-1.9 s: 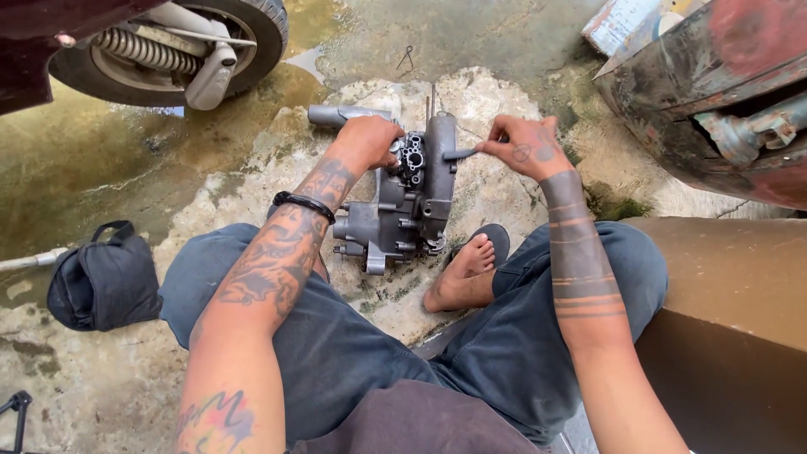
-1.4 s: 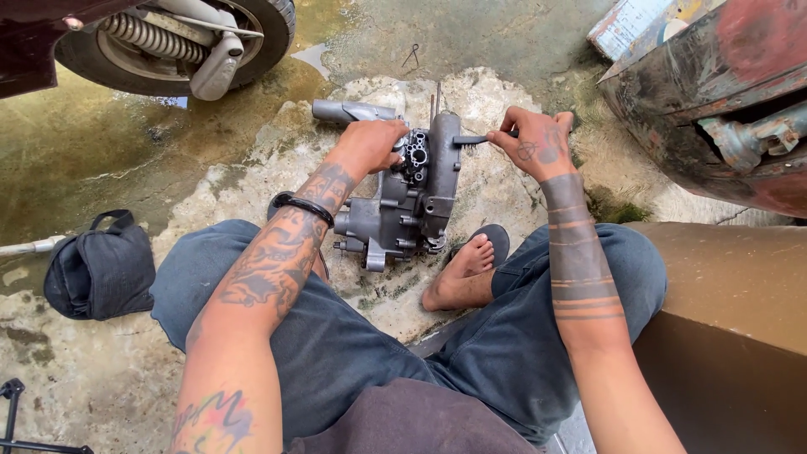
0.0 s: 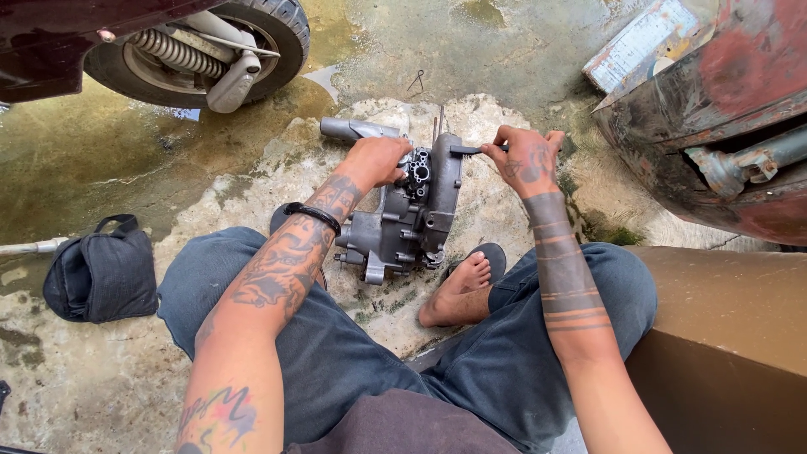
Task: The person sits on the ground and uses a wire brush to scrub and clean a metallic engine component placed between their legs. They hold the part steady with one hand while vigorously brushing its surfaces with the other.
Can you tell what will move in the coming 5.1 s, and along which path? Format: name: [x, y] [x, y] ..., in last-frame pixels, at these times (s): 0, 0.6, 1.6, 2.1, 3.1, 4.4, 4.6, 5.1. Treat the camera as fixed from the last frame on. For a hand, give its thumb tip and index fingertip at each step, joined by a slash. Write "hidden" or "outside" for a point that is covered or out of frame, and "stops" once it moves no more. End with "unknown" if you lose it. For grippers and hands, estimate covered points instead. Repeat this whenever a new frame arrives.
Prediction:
small black wire brush: [475, 150] [469, 161] [458, 142] [476, 135] [461, 167] [465, 165] [469, 158] [467, 154]
right hand: [481, 147]/[495, 150] [476, 159]/[490, 160] [465, 143]/[472, 142] [484, 135]/[490, 137] [466, 160]/[472, 164] [471, 159]/[477, 164] [474, 152]/[481, 160] [477, 150]/[482, 153]

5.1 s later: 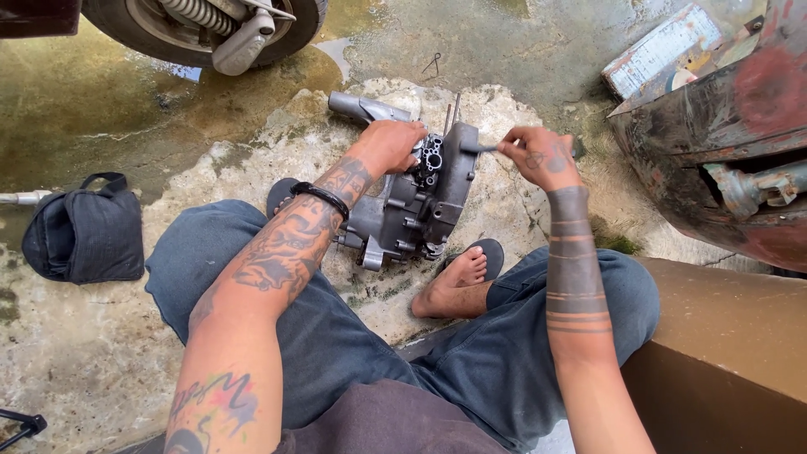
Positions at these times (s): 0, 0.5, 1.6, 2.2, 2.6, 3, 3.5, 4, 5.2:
small black wire brush: [487, 148] [487, 146] [483, 157] [475, 147] [497, 132] [483, 132] [501, 128] [485, 127] [479, 150]
right hand: [498, 145]/[502, 149] [498, 142]/[501, 148] [483, 154]/[490, 162] [487, 144]/[490, 145] [507, 128]/[509, 135] [492, 131]/[494, 133] [509, 124]/[512, 129] [491, 124]/[494, 128] [492, 145]/[492, 149]

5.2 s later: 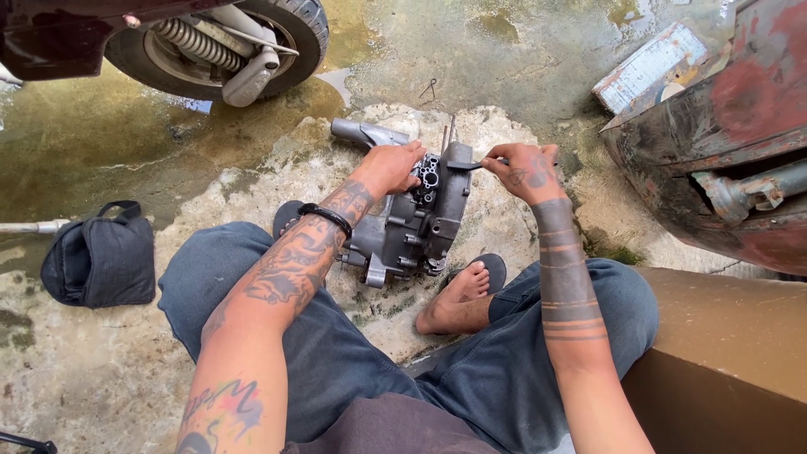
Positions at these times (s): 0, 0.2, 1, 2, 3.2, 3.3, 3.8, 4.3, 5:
small black wire brush: [473, 165] [488, 159] [472, 174] [478, 175] [478, 177] [462, 183] [486, 168] [481, 172] [487, 168]
right hand: [484, 160]/[485, 164] [500, 154]/[503, 157] [483, 167]/[486, 171] [484, 173]/[489, 176] [484, 176]/[487, 178] [472, 180]/[474, 181] [494, 167]/[498, 169] [487, 168]/[493, 170] [497, 166]/[502, 167]

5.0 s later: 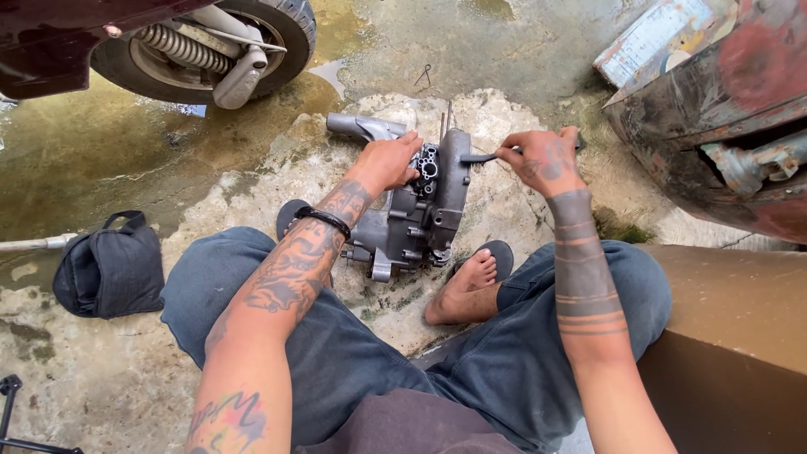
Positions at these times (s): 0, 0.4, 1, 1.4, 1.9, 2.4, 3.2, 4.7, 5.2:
small black wire brush: [487, 156] [462, 179] [459, 201] [475, 186] [462, 205] [469, 207] [462, 216] [487, 185] [473, 199]
right hand: [496, 154]/[502, 155] [469, 179]/[473, 179] [465, 197]/[471, 196] [482, 183]/[490, 182] [465, 202]/[475, 204] [478, 200]/[485, 202] [471, 214]/[478, 211] [496, 185]/[504, 182] [478, 194]/[489, 196]

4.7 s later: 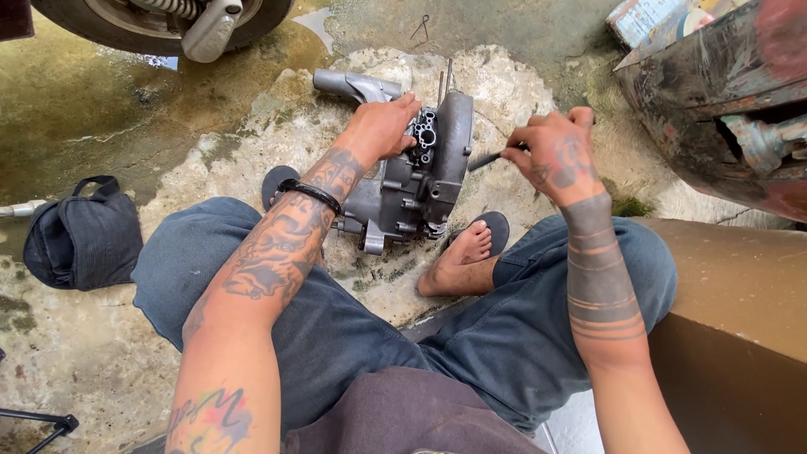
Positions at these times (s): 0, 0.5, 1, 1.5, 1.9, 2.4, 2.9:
small black wire brush: [492, 156] [477, 172] [505, 127] [471, 204] [477, 179] [467, 195] [481, 181]
left hand: [413, 145]/[417, 108] [414, 147]/[417, 109] [414, 146]/[417, 108] [411, 135]/[419, 117] [405, 126]/[418, 119] [415, 143]/[421, 116] [417, 142]/[421, 116]
right hand: [502, 157]/[511, 153] [482, 166]/[494, 169] [521, 132]/[522, 138] [471, 234]/[474, 203] [474, 211]/[480, 183] [468, 225]/[468, 200] [480, 212]/[480, 187]

